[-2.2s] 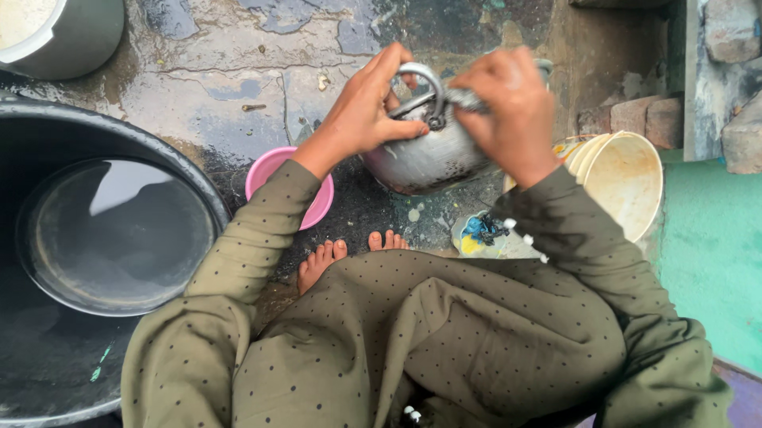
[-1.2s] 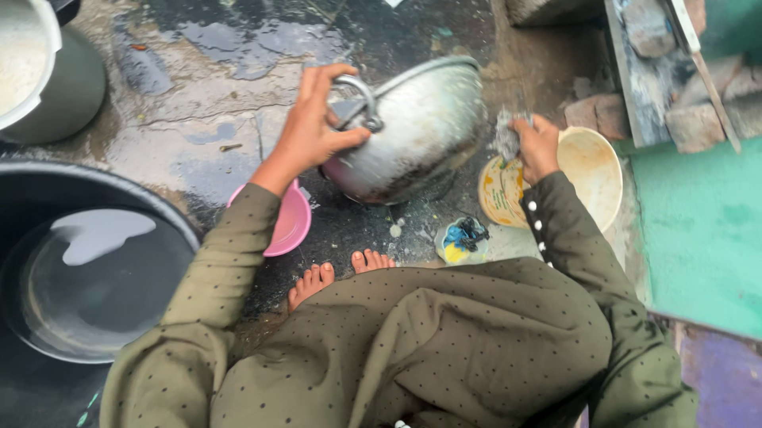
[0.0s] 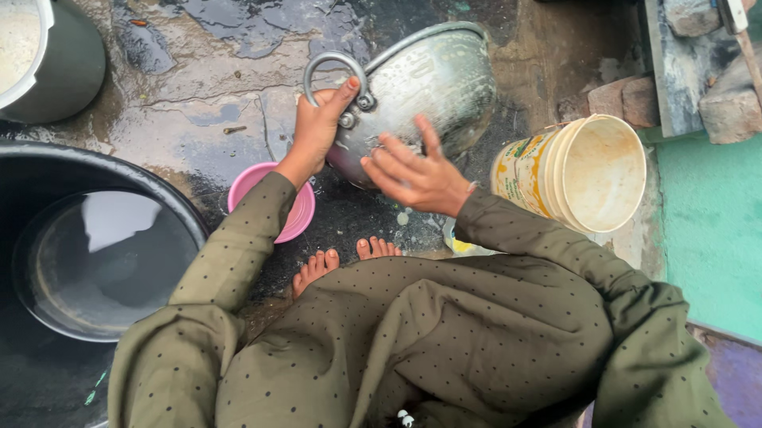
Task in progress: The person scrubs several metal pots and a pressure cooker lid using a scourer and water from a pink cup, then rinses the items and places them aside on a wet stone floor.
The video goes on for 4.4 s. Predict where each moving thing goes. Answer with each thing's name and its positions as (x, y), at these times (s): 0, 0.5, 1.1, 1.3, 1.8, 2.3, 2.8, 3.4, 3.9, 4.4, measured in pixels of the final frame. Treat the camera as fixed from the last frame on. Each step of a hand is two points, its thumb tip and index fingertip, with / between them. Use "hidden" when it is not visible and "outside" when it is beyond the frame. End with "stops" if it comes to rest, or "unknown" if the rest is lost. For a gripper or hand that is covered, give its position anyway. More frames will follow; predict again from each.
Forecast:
steel wool scourer: (498, 86) (504, 95) (472, 96) (460, 97) (461, 95) (462, 94) (463, 93) hidden hidden hidden
left hand: (354, 81)/(356, 112) (363, 89)/(334, 124) (357, 84)/(337, 123) (354, 83)/(331, 123) (358, 89)/(333, 126) (357, 88)/(332, 125) (347, 81)/(328, 124) (366, 87)/(340, 126) stops
right hand: (385, 170)/(371, 157) (505, 79)/(504, 70) (406, 148)/(397, 142) (456, 104)/(453, 89) (409, 147)/(403, 137) (428, 136)/(421, 120) (464, 99)/(462, 80) (467, 84)/(461, 61) (395, 168)/(380, 150) (443, 101)/(437, 80)

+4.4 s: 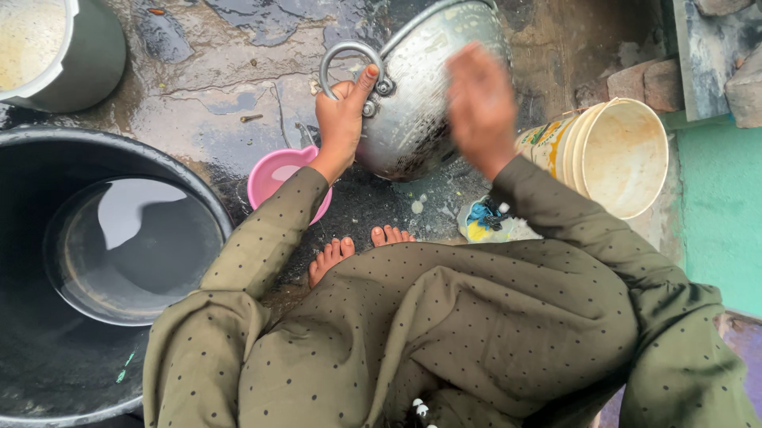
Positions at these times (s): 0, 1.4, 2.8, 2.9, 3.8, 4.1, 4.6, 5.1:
metal wok with ring handles: (426, 90) (431, 87) (438, 110) (437, 113) (470, 118) (463, 104) (462, 116) (459, 127)
steel wool scourer: hidden hidden (533, 89) (530, 90) (534, 59) (535, 45) (493, 76) (507, 109)
left hand: (369, 71)/(351, 113) (373, 69)/(346, 109) (379, 85)/(350, 115) (374, 84)/(350, 113) (428, 129)/(419, 135) (420, 128)/(420, 120) (424, 155)/(431, 103) (420, 152)/(434, 107)
right hand: (457, 88)/(450, 66) (509, 56)/(501, 45) (539, 62)/(532, 55) (542, 60)/(532, 57) (494, 43)/(493, 65) (530, 57)/(540, 32) (486, 80)/(488, 60) (492, 97)/(484, 80)

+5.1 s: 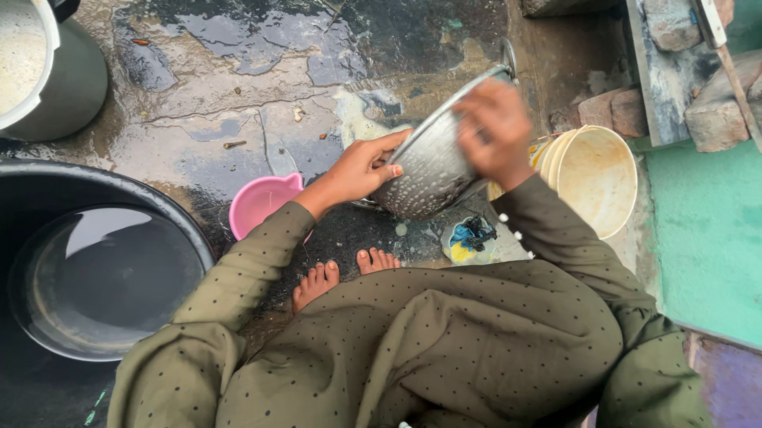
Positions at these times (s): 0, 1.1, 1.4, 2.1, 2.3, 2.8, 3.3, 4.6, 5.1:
metal wok with ring handles: (438, 149) (442, 147) (439, 146) (440, 145) (448, 144) (458, 136) (444, 146) (451, 153) (434, 156)
steel wool scourer: (482, 133) (503, 119) (506, 115) (510, 105) (528, 92) hidden hidden (531, 100) (492, 97)
left hand: (401, 172)/(414, 129) (398, 168)/(415, 126) (392, 168)/(412, 125) (391, 159)/(413, 118) (391, 160)/(414, 120) (387, 160)/(411, 119) (386, 156)/(407, 121) (387, 153)/(406, 122) (405, 138)/(399, 139)
right hand: (469, 122)/(460, 106) (491, 107)/(484, 94) (478, 118)/(479, 97) (501, 101)/(499, 88) (532, 89)/(527, 81) (425, 163)/(423, 137) (522, 102)/(519, 89) (521, 99)/(516, 85) (486, 105)/(487, 79)

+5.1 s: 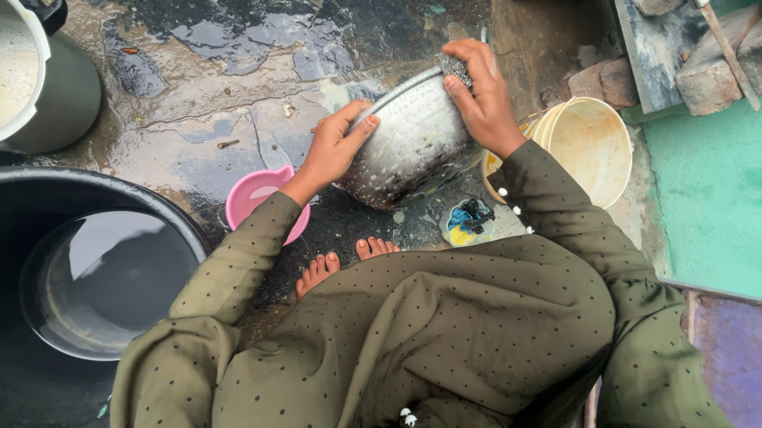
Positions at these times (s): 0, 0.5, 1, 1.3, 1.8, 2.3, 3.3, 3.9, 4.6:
metal wok with ring handles: (407, 138) (411, 135) (406, 132) (406, 121) (398, 123) (400, 121) (406, 120) (418, 128) (427, 131)
steel wool scourer: (456, 71) (477, 86) (473, 101) (467, 101) (457, 100) hidden hidden (488, 128) (521, 67)
left hand: (376, 123)/(372, 125) (369, 113)/(371, 97) (365, 110)/(366, 91) (356, 105)/(357, 86) (356, 110)/(356, 90) (353, 110)/(354, 90) (356, 113)/(356, 93) (363, 117)/(364, 101) (369, 135)/(364, 138)
right hand: (451, 80)/(450, 53) (469, 85)/(469, 70) (460, 97)/(465, 85) (385, 167)/(381, 154) (450, 99)/(450, 83) (424, 132)/(426, 114) (422, 143)/(418, 126) (490, 95)/(479, 97) (510, 51)/(505, 60)

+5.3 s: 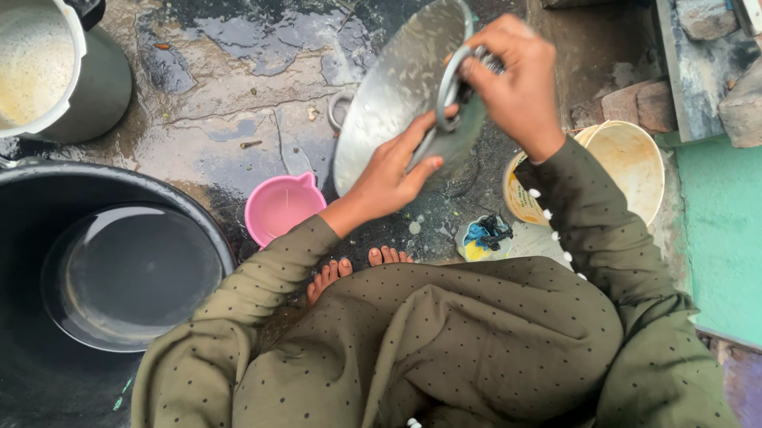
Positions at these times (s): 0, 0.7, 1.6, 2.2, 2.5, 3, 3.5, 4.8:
metal wok with ring handles: (411, 105) (412, 147) (405, 137) (402, 134) (404, 133) (403, 136) (381, 126) (377, 125)
steel wool scourer: (486, 62) (456, 95) (432, 113) (443, 126) (436, 135) (446, 134) (442, 147) (435, 138)
left hand: (438, 160)/(443, 106) (413, 137)/(378, 61) (420, 150)/(398, 83) (420, 154)/(391, 77) (423, 155)/(392, 75) (422, 155)/(409, 95) (409, 135)/(408, 112) (403, 132)/(390, 111)
right hand: (462, 64)/(461, 50) (430, 96)/(431, 81) (410, 103)/(415, 97) (415, 116)/(428, 109) (419, 125)/(424, 113) (426, 134)/(426, 120) (419, 144)/(436, 132) (430, 144)/(432, 130)

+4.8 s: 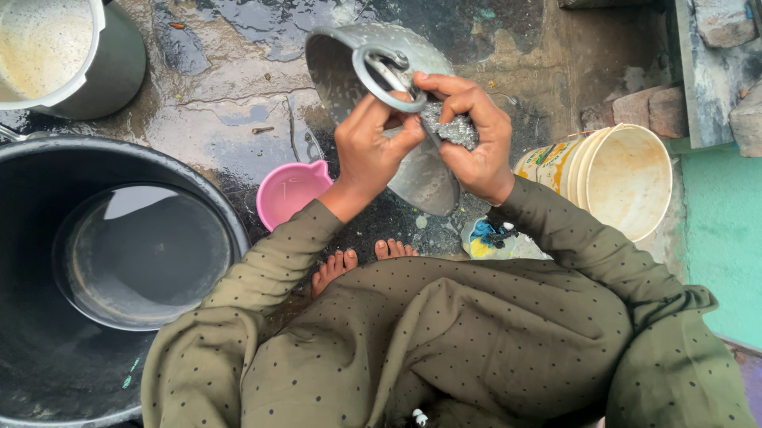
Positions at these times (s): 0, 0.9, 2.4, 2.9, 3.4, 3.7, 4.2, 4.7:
metal wok with ring handles: (393, 113) (394, 113) (434, 119) (438, 125) (441, 117) (431, 112) stops
steel wool scourer: (452, 128) (435, 141) hidden hidden hidden hidden hidden hidden
left hand: (419, 121)/(407, 99) (401, 108)/(409, 83) (383, 83)/(396, 98) (393, 98)/(397, 116) (403, 110)/(401, 116) (403, 109)/(399, 120) stops
right hand: (446, 135)/(450, 120) (438, 157)/(438, 146) (402, 178)/(397, 168) (521, 72)/(517, 69) (524, 51)/(517, 46) (497, 72)/(499, 55) (482, 64)/(480, 52) (469, 85)/(458, 68)

